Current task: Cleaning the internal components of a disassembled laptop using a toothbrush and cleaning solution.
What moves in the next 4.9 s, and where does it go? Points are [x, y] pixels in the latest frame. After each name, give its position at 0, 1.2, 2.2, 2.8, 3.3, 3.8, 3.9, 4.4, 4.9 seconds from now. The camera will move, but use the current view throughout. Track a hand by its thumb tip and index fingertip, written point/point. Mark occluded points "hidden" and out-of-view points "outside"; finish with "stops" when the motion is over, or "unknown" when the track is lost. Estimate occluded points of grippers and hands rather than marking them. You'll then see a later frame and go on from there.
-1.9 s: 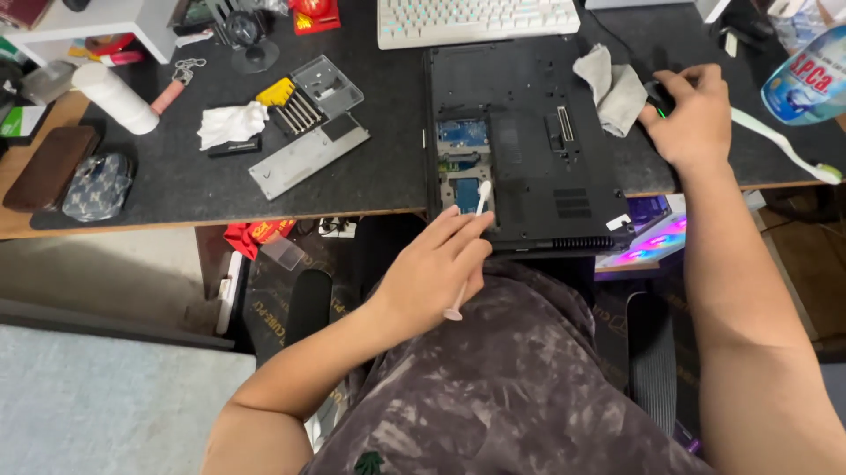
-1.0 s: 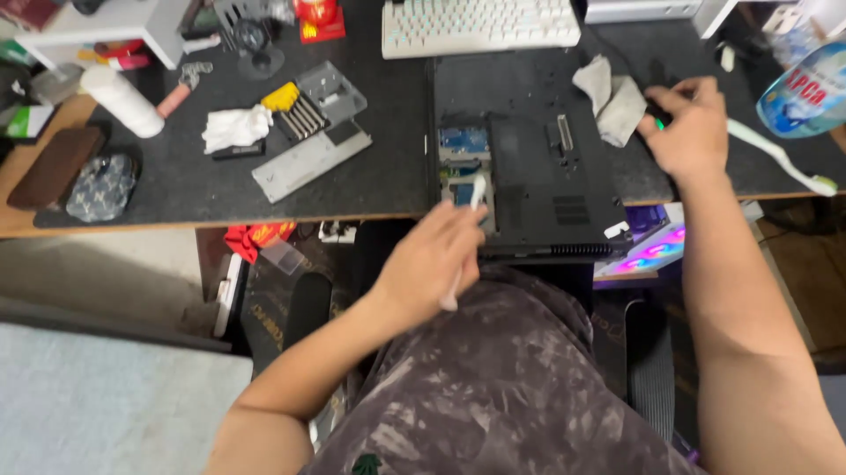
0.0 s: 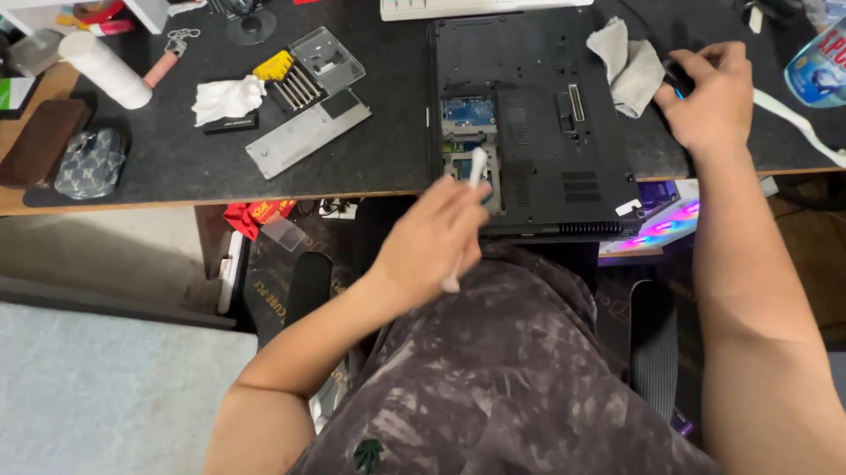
pink and white toothbrush: [465, 220] [479, 234] [469, 217] [471, 225] [467, 216] [456, 214] [471, 234] [466, 220] [456, 212]

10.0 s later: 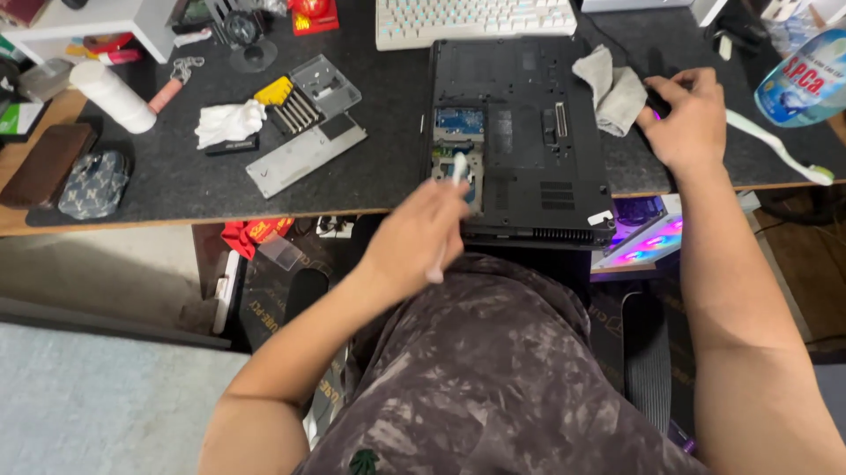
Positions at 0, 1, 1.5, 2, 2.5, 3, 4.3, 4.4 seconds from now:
pink and white toothbrush: [447, 218] [451, 219] [447, 214] [452, 220] [458, 221] [444, 210] [452, 213] [463, 229]
right hand: [641, 103]/[652, 80] [644, 103]/[655, 78] [641, 105]/[656, 78] [643, 103]/[652, 82] [642, 103]/[654, 77] [651, 103]/[658, 79] [651, 104]/[670, 67] [653, 101]/[673, 66]

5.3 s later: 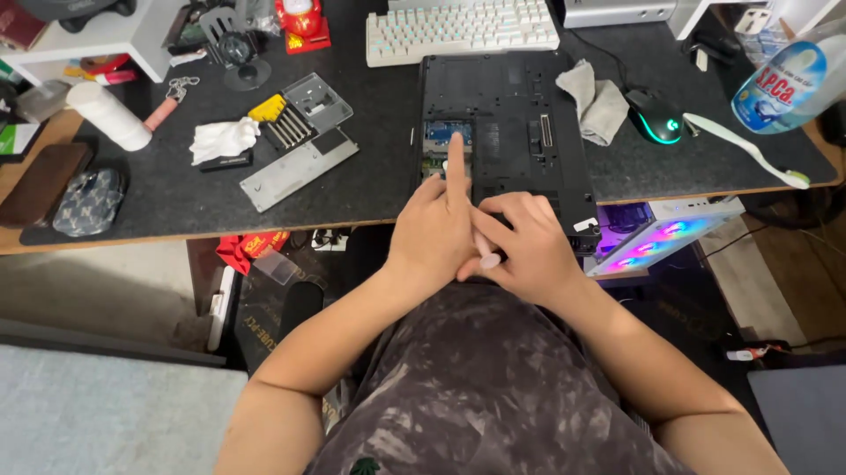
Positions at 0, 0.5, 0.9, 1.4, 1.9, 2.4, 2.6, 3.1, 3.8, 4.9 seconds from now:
pink and white toothbrush: [469, 222] [503, 207] [501, 224] [483, 233] [443, 238] [454, 234] [460, 244] [461, 252] [435, 224] [445, 228]
left hand: [478, 219]/[454, 141] [455, 255]/[436, 203] [469, 273]/[443, 216] [474, 281]/[459, 229] [456, 264]/[458, 242] [466, 255]/[472, 239] [468, 261]/[473, 243] [473, 272]/[479, 251] [464, 257]/[460, 232] [456, 245]/[457, 217]
right hand: [460, 255]/[466, 209] [500, 221]/[495, 213] [507, 232]/[498, 221] [480, 245]/[473, 230] [597, 139]/[631, 87] [624, 114]/[631, 88] [624, 110]/[629, 88] [620, 115]/[626, 94] [629, 114]/[638, 85] [628, 117]/[634, 94]

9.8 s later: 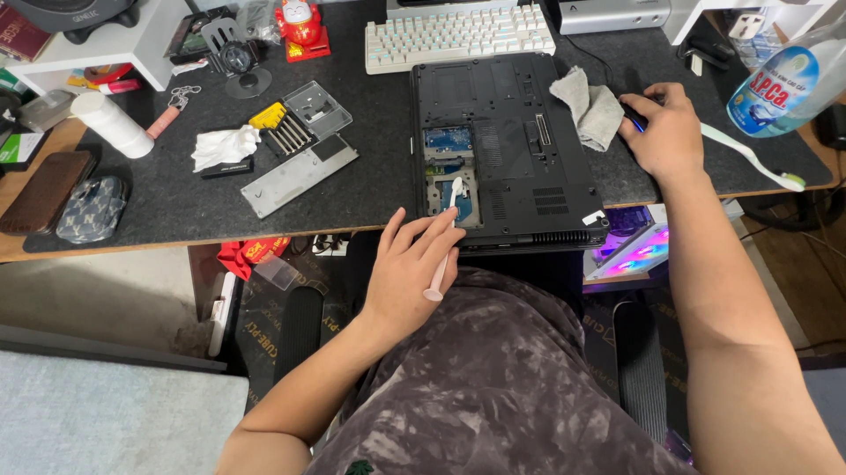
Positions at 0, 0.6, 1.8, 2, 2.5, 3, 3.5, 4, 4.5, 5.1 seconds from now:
left hand: [454, 253]/[459, 232] [454, 255]/[460, 233] [456, 256]/[462, 234] [456, 257]/[462, 234] [456, 258]/[463, 235] [457, 258]/[462, 235] [472, 266]/[468, 237] [477, 264]/[460, 229] [476, 268]/[460, 231] [480, 270]/[461, 238]
right hand: [619, 120]/[625, 99] [618, 119]/[634, 89] [621, 121]/[639, 95] [619, 120]/[645, 97] [619, 118]/[633, 97] [617, 117]/[636, 90] [619, 118]/[636, 91] [629, 127]/[630, 100] stops

